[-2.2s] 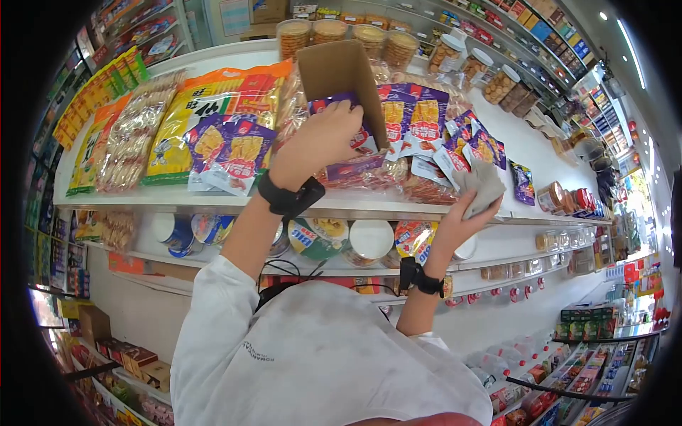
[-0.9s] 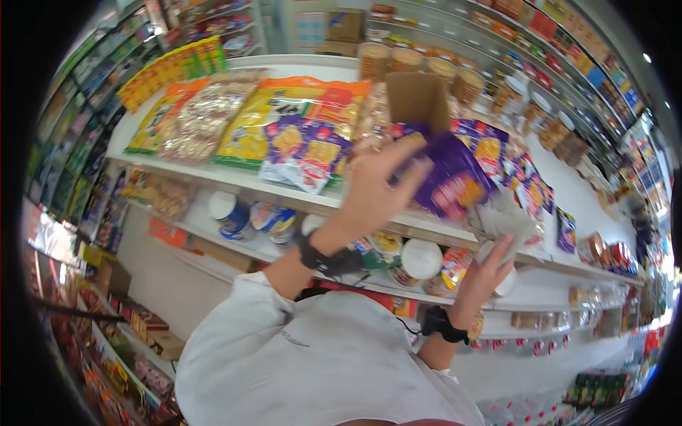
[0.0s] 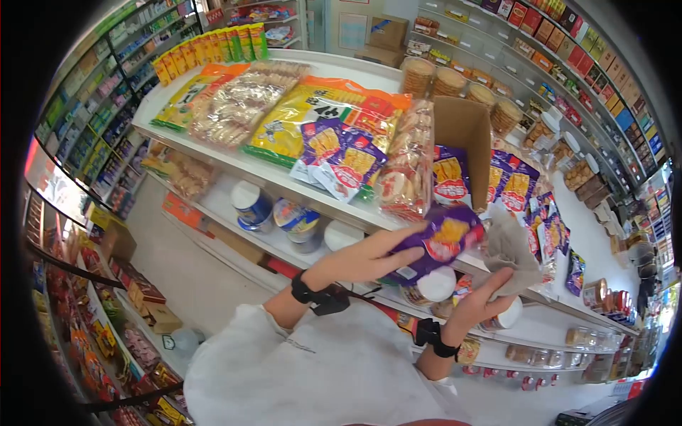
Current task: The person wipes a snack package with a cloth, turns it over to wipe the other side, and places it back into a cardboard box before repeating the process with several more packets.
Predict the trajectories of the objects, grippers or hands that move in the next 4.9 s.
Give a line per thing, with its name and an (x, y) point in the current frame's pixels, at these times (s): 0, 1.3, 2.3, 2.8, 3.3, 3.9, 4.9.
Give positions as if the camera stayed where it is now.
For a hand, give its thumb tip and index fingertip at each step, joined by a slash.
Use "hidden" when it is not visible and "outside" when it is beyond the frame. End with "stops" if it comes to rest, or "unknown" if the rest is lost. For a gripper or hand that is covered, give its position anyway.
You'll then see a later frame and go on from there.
grey cleaning cloth: (509, 250) (461, 225) (486, 249) (487, 277) (431, 279) (426, 275) (505, 290)
purple snack packet: (435, 244) (436, 227) (464, 230) (437, 238) (447, 217) (437, 229) (467, 279)
left hand: (420, 258)/(431, 228) (415, 248)/(446, 210) (457, 253)/(467, 229) (410, 227)/(438, 214) (408, 228)/(420, 208) (415, 209)/(428, 209) (443, 278)/(448, 270)
right hand: (499, 268)/(504, 262) (420, 257)/(445, 213) (458, 258)/(501, 224) (475, 285)/(486, 264) (442, 293)/(463, 248) (439, 270)/(450, 251) (495, 274)/(496, 271)

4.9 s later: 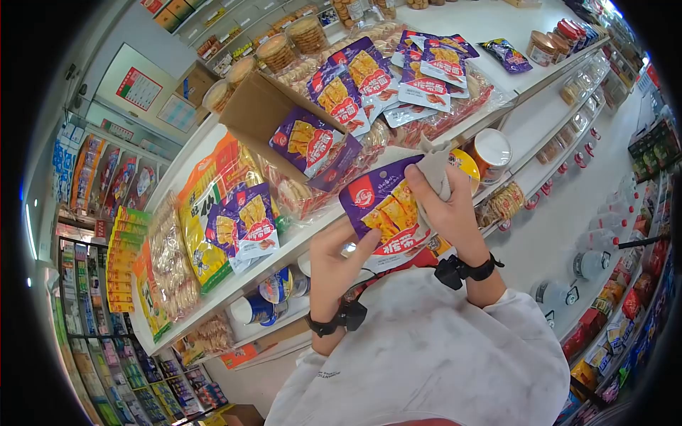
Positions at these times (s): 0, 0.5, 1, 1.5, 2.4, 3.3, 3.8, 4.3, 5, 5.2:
grey cleaning cloth: (435, 176) (425, 170) (413, 191) (404, 185) (425, 164) (445, 126) (398, 94) (435, 131) (399, 154) (400, 159)
purple snack packet: (390, 211) (333, 193) (335, 175) (356, 178) (376, 178) (422, 97) (352, 101) (347, 106) (344, 112) (344, 112)
left hand: (371, 233)/(370, 220) (328, 224)/(318, 207) (347, 213)/(331, 194) (350, 201)/(332, 185) (368, 201)/(361, 190) (414, 179)/(408, 141) (410, 168)/(375, 132) (402, 168)/(376, 133) (330, 145)/(306, 123) (331, 148)/(303, 126)
right hand: (404, 180)/(406, 172) (406, 187)/(404, 175) (381, 196)/(381, 193) (383, 194)/(378, 185) (416, 171)/(421, 144) (430, 127)/(430, 114) (392, 107)/(404, 83) (440, 130)/(440, 116) (404, 161)/(403, 136) (404, 164)/(400, 146)

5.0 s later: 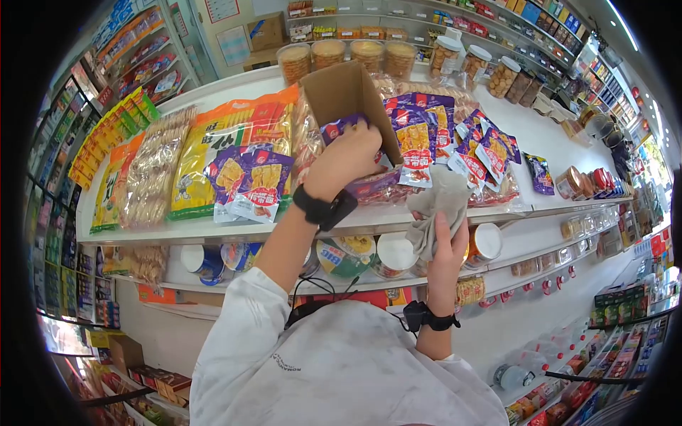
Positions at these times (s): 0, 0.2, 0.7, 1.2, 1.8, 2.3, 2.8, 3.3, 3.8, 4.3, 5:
grey cleaning cloth: (438, 208) (437, 212) (435, 215) (397, 215) (404, 198) (410, 186) (423, 165) (432, 232) (435, 244) (429, 210) (370, 217)
purple snack packet: (350, 142) (351, 142) (354, 142) (360, 148) (360, 153) (361, 155) (358, 145) (417, 191) (398, 202) (320, 203) (361, 225)
left hand: (379, 165)/(372, 134) (375, 167)/(364, 134) (375, 173)/(367, 138) (370, 173)/(375, 137) (363, 173)/(379, 138) (367, 179)/(375, 137) (379, 146)/(361, 93) (410, 249)/(440, 172) (398, 278)/(384, 160) (326, 213)/(329, 192) (357, 249)/(359, 206)
right hand: (441, 215)/(446, 196) (440, 217)/(441, 201) (437, 223)/(438, 207) (399, 231)/(411, 209) (406, 213)/(416, 189) (415, 202)/(424, 178) (430, 173)/(432, 156) (423, 247)/(426, 211) (408, 258)/(414, 236) (401, 221)/(417, 199) (357, 240)/(367, 189)

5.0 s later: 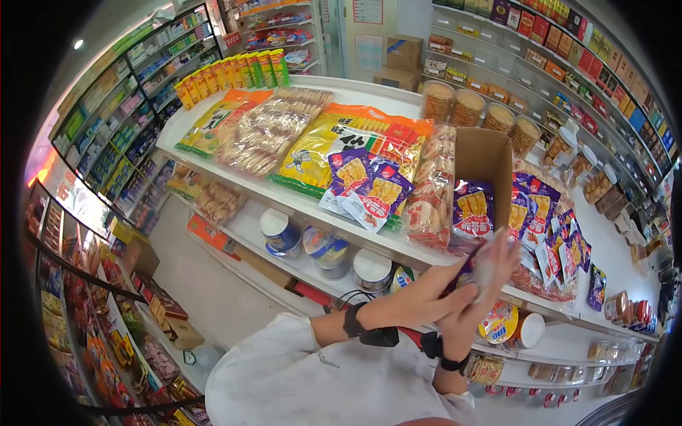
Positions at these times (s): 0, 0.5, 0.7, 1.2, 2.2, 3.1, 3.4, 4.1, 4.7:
grey cleaning cloth: (487, 268) (502, 308) (484, 307) (517, 282) (490, 282) (470, 308) (536, 332) (437, 344) (459, 360)
purple snack packet: (469, 272) (488, 274) (488, 283) (495, 293) (468, 254) (471, 262) (480, 276) (447, 275) (416, 283)
left hand: (470, 289)/(476, 256) (473, 285)/(479, 227) (482, 316)/(498, 242) (480, 309)/(490, 266) (443, 269)/(439, 231) (450, 237)/(450, 237) (448, 264)/(459, 245) (411, 267)/(421, 249) (400, 316)/(409, 300)
right hand: (471, 282)/(492, 246) (474, 287)/(491, 268) (472, 298)/(483, 259) (492, 299)/(515, 259) (475, 276)/(509, 250) (451, 302)/(462, 289) (516, 320)/(525, 308) (445, 327)/(444, 319) (490, 359)/(479, 343)

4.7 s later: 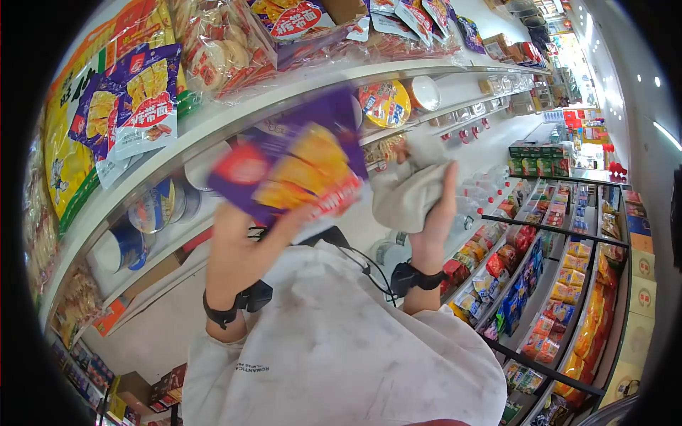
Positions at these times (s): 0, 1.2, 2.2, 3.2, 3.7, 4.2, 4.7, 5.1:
grey cleaning cloth: (410, 186) (473, 129) (472, 59) (453, 80) (468, 94) (452, 110) (450, 130) (461, 131)
purple snack packet: (298, 168) (399, 149) (425, 4) (415, 7) (414, 1) stops
left hand: (308, 213)/(299, 183) (424, 166)/(404, 150) (450, 56)/(466, 26) (438, 50)/(440, 27) (467, 75)/(468, 49) (448, 103)/(437, 98) (440, 119)/(425, 99) (446, 126)/(443, 107)
right hand: (447, 165)/(415, 152) (477, 119)/(454, 116) (462, 51)/(458, 38) (470, 77)/(457, 67) (473, 90)/(463, 81) (465, 99)/(454, 91) (460, 139)/(454, 111) (478, 164)/(474, 115)

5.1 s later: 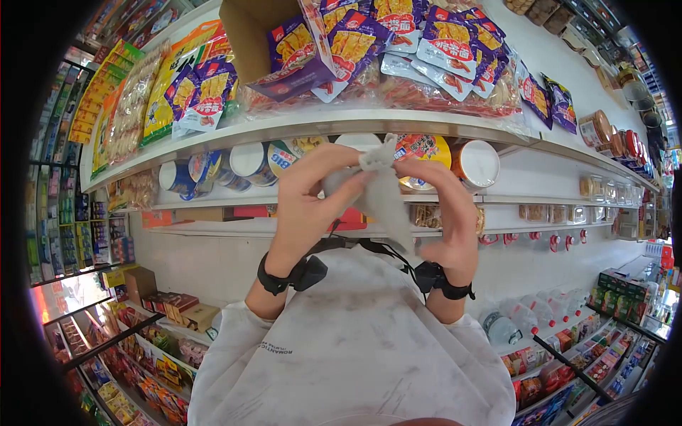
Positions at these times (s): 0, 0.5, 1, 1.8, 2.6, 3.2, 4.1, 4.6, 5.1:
grey cleaning cloth: (382, 192) (391, 167) (371, 151) (395, 160) (270, 171) (316, 197) (376, 199) (374, 197) (356, 192)
purple snack packet: (294, 48) (294, 48) (294, 48) (294, 48) (294, 48) (292, 44) (278, 43) (272, 38) (271, 44)
left hand: (368, 181)/(368, 156) (354, 159)/(354, 150) (349, 152)/(354, 141) (318, 155)/(350, 168) (215, 139)/(220, 125) (299, 56)/(306, 17) (264, 35)/(282, 28) (240, 35)/outside (252, 106)/(272, 80)
right hand: (396, 243)/(406, 174) (441, 162)/(455, 158) (363, 197)/(368, 185) (393, 187)/(394, 168) (272, 186)/(279, 157) (327, 211)/(336, 189) (392, 224)/(404, 189) (386, 216)/(396, 189) (367, 216)/(376, 184)

